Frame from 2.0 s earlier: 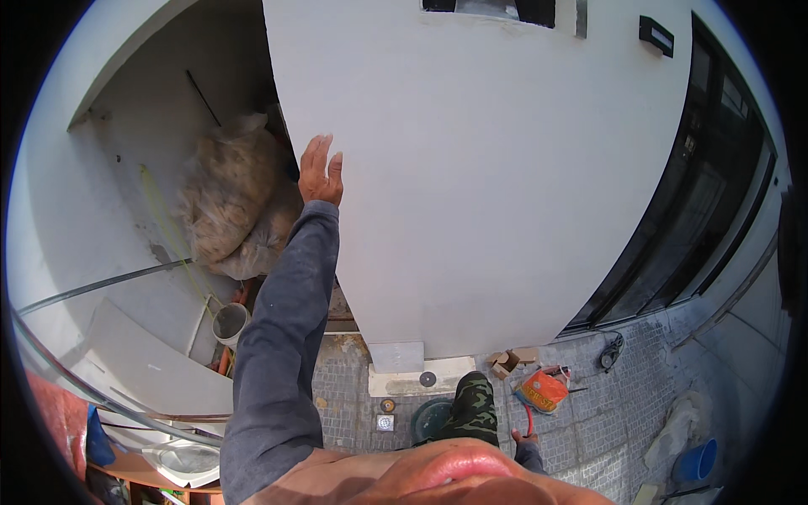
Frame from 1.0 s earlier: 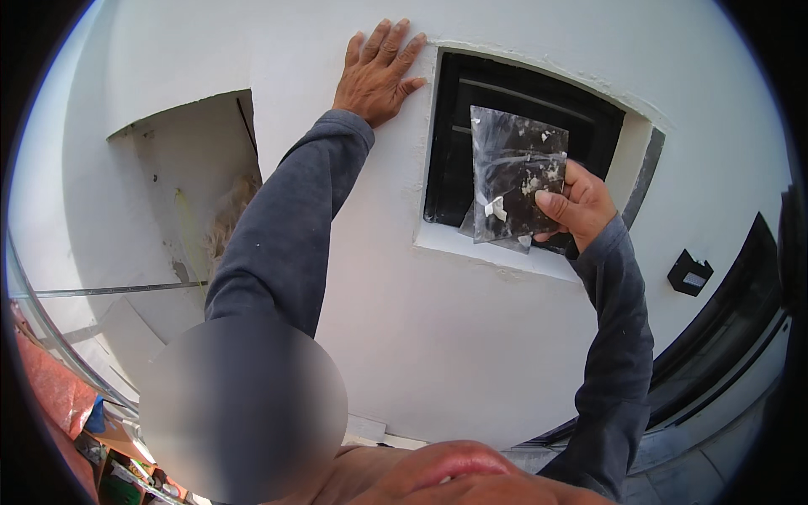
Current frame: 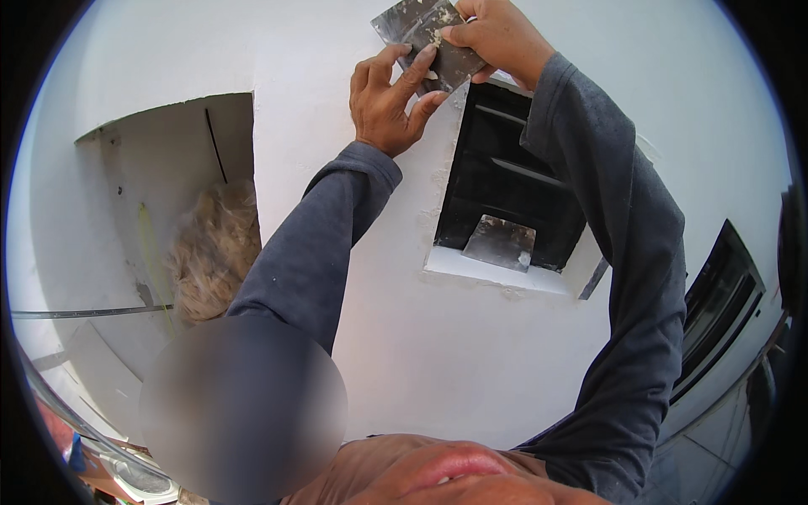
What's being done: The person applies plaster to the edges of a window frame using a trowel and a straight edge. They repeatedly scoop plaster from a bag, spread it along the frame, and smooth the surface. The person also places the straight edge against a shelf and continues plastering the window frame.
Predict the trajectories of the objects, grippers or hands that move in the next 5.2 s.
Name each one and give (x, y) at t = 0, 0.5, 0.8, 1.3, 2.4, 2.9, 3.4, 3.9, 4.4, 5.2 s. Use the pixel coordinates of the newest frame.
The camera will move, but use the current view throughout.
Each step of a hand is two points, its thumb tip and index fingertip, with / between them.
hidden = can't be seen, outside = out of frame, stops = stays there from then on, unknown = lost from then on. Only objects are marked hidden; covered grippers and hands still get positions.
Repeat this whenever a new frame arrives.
plaster-stained rectangular metal scraper: (429, 40) (462, 25) (504, 42) (495, 64) (539, 99) (653, 151) (558, 150) (483, 57) (466, 57) (473, 65)
left hand: (445, 90)/(432, 50) (406, 56)/(400, 40) (382, 49)/(374, 30) (457, 21)/(442, 14) (448, 89)/(466, 66) (443, 91)/(461, 65) (434, 77)/(456, 64) (423, 58)/(447, 40) (415, 51)/(437, 30) (410, 39)/(414, 9)
right hand: (447, 25)/(450, 33) outside (513, 10)/(509, 10) (517, 42)/(520, 34) (562, 101)/(561, 97) (662, 161)/(658, 157) (587, 156)/(589, 132) (517, 34)/(504, 18) (506, 19)/(495, 7) (503, 19)/(490, 4)

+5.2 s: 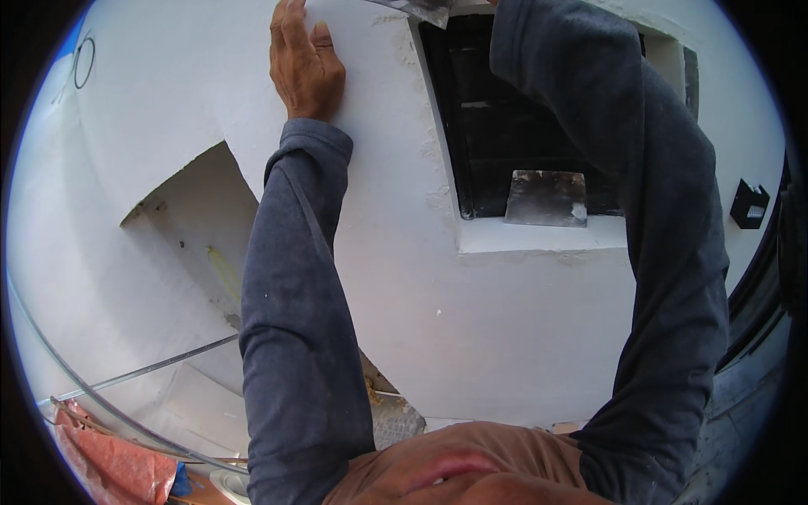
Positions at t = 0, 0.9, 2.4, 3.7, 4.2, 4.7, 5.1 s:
plaster-stained rectangular metal scraper: (414, 6) (387, 22) (416, 82) (423, 153) (427, 152) (429, 185) (458, 373)
left hand: (323, 20)/outside (291, 25)/(270, 2) (292, 15)/(279, 3) unknown
right hand: outside outside (433, 37)/(428, 27) (433, 123)/(429, 112) (439, 125)/(436, 112) (442, 169)/(434, 146) (475, 366)/(474, 360)

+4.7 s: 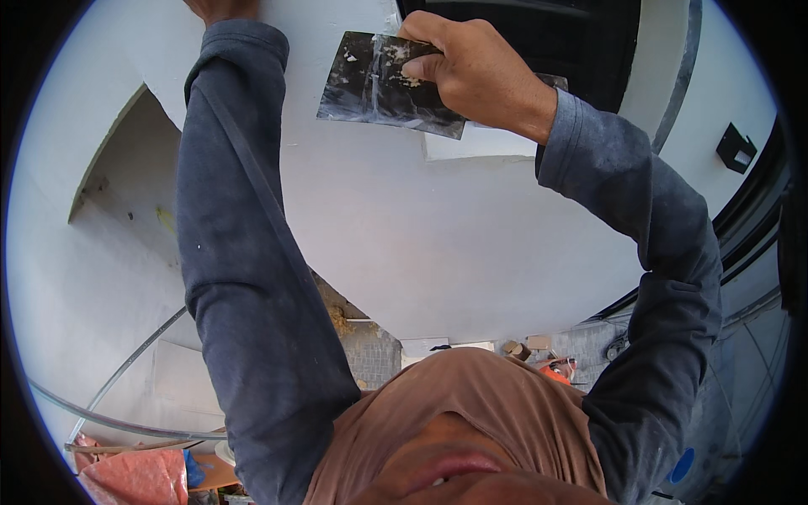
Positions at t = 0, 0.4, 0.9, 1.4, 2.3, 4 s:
plaster-stained rectangular metal scraper: (389, 83) (435, 297) (500, 174) (491, 32) (376, 2) (377, 29)
right hand: (405, 64)/(393, 39) (452, 287)/(449, 281) (534, 173)/(533, 146) (536, 21)/outside outside (401, 2)/outside

